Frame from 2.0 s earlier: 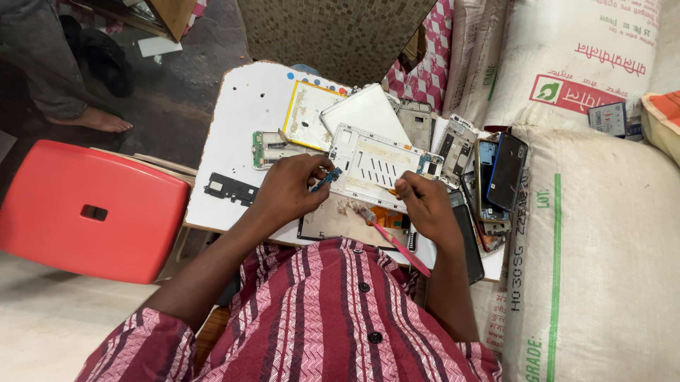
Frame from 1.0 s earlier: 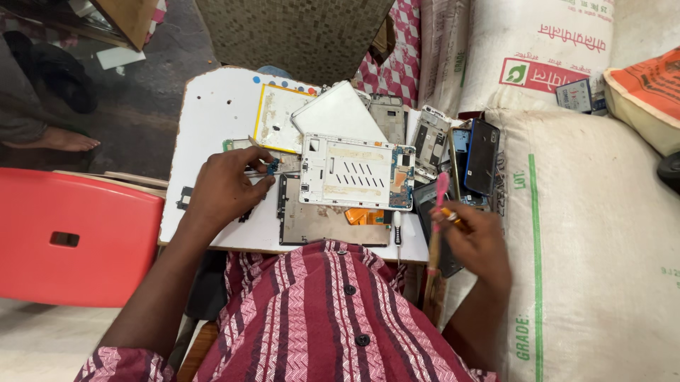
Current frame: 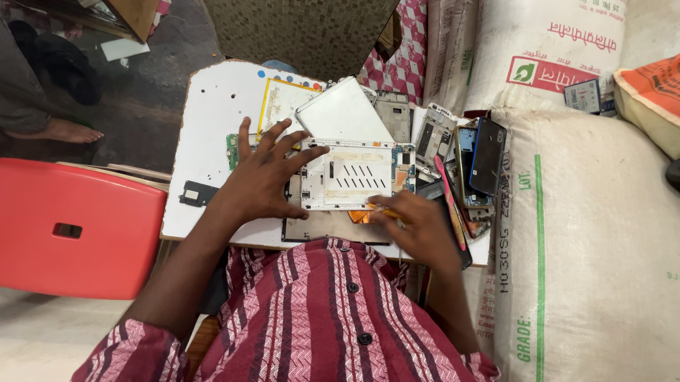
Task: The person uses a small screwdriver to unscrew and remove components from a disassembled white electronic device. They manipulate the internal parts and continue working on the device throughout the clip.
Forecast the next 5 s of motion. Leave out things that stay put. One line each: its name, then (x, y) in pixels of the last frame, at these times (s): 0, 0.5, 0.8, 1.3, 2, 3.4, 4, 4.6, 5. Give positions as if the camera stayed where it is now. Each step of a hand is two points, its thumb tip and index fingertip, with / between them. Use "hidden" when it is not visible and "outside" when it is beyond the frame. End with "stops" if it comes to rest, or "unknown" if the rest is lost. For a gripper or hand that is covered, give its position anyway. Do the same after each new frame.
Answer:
white tablet frame: (357, 175) (355, 174) (354, 177) (357, 176) (356, 181) (368, 198) (359, 183) stops
small yellow screwdriver: (387, 213) (327, 210) (325, 212) (327, 214) (329, 216) hidden (326, 227) (330, 225) (336, 226)
left hand: (305, 226)/(323, 152) (319, 226)/(318, 169) (319, 217)/(318, 174) (320, 222)/(318, 176) (318, 222)/(316, 175) (325, 243)/(329, 177) (314, 239)/(319, 168) stops
right hand: (373, 217)/(370, 200) (333, 220)/(325, 207) (333, 219)/(325, 210) (326, 219)/(322, 213) (326, 220)/(322, 212) (337, 235)/(334, 233) (333, 229)/(331, 225) (328, 226)/(324, 218) (327, 228)/(324, 218)

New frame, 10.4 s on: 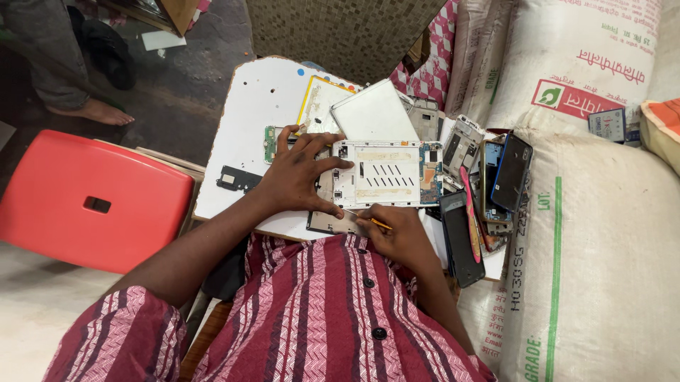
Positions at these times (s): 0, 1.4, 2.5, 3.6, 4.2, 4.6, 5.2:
small yellow screwdriver: (375, 222) (374, 215) (375, 216) hidden (367, 205) (369, 206) (373, 204)
right hand: (362, 220)/(362, 218) (361, 221)/(363, 215) (364, 222)/(363, 215) (363, 220)/(363, 217) (361, 211)/(358, 206) (354, 215)/(359, 204) (358, 211)/(364, 208)

